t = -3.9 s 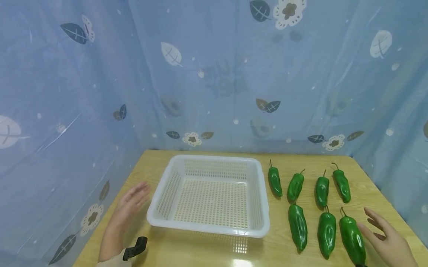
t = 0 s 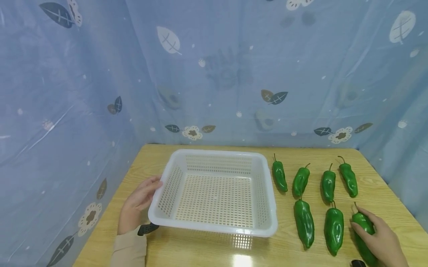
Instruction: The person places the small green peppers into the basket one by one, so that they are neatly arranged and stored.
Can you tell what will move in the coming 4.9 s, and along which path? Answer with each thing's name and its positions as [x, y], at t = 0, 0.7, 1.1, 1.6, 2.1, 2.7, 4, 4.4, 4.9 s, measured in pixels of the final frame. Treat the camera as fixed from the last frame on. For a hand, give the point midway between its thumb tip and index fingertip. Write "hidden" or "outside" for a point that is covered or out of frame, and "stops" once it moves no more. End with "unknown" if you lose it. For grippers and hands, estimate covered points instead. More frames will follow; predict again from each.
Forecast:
green pepper: [365, 237] [367, 238] [374, 233] [366, 219] [329, 193] [288, 172] [205, 174] [194, 184] [188, 191]
right hand: [358, 215] [363, 215] [373, 213] [364, 193] [325, 170] [281, 149] [199, 160] [188, 171] [184, 178]

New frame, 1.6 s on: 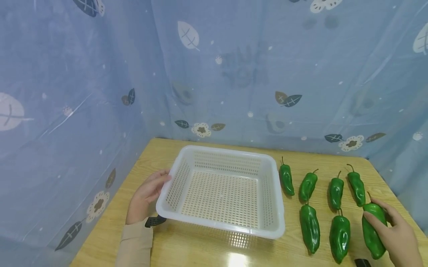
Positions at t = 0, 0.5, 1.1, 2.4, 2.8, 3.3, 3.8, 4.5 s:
green pepper: [374, 229] [339, 199] [299, 175] [214, 171] [201, 180] [195, 187] [188, 192] [187, 193]
right hand: [374, 203] [336, 177] [293, 151] [208, 157] [196, 167] [191, 174] [186, 179] [187, 177]

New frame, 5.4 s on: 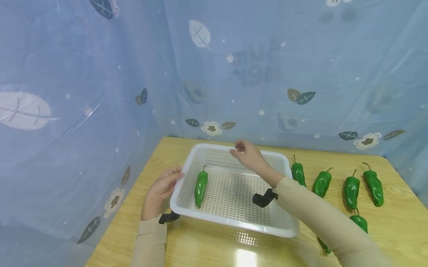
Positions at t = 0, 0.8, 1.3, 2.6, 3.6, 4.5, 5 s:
green pepper: [359, 225] [359, 225] [359, 225] [363, 236] [367, 238] [371, 236] [366, 225]
right hand: [234, 146] [321, 161] [365, 199] [354, 216] [361, 217] [365, 214] [358, 202]

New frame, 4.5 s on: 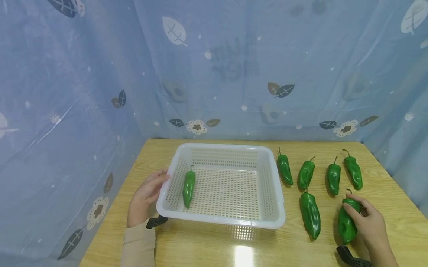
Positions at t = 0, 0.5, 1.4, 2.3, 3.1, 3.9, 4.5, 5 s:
green pepper: [348, 220] [341, 211] [313, 187] [270, 167] [228, 168] [204, 178] [200, 184] [199, 187]
right hand: [346, 199] [339, 188] [310, 164] [266, 145] [220, 151] [198, 165] [194, 172] [194, 175]

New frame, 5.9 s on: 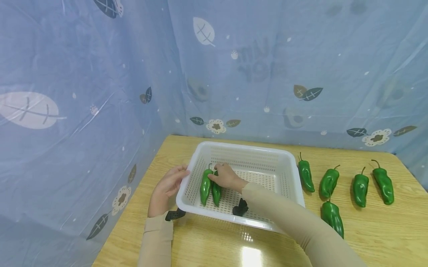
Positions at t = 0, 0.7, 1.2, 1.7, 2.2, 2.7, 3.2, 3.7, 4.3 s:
right hand: [212, 173] [229, 150] [255, 142] [297, 138] [333, 174] [334, 202] [327, 207] [324, 208] [328, 206]

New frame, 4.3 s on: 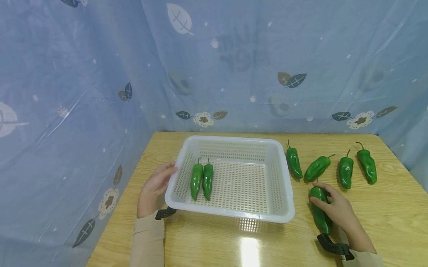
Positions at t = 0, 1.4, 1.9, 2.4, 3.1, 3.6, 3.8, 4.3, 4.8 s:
green pepper: [321, 210] [308, 188] [287, 175] [248, 159] [222, 163] [220, 176] [221, 179] stops
right hand: [315, 191] [305, 166] [282, 152] [241, 139] [214, 149] [214, 165] stops

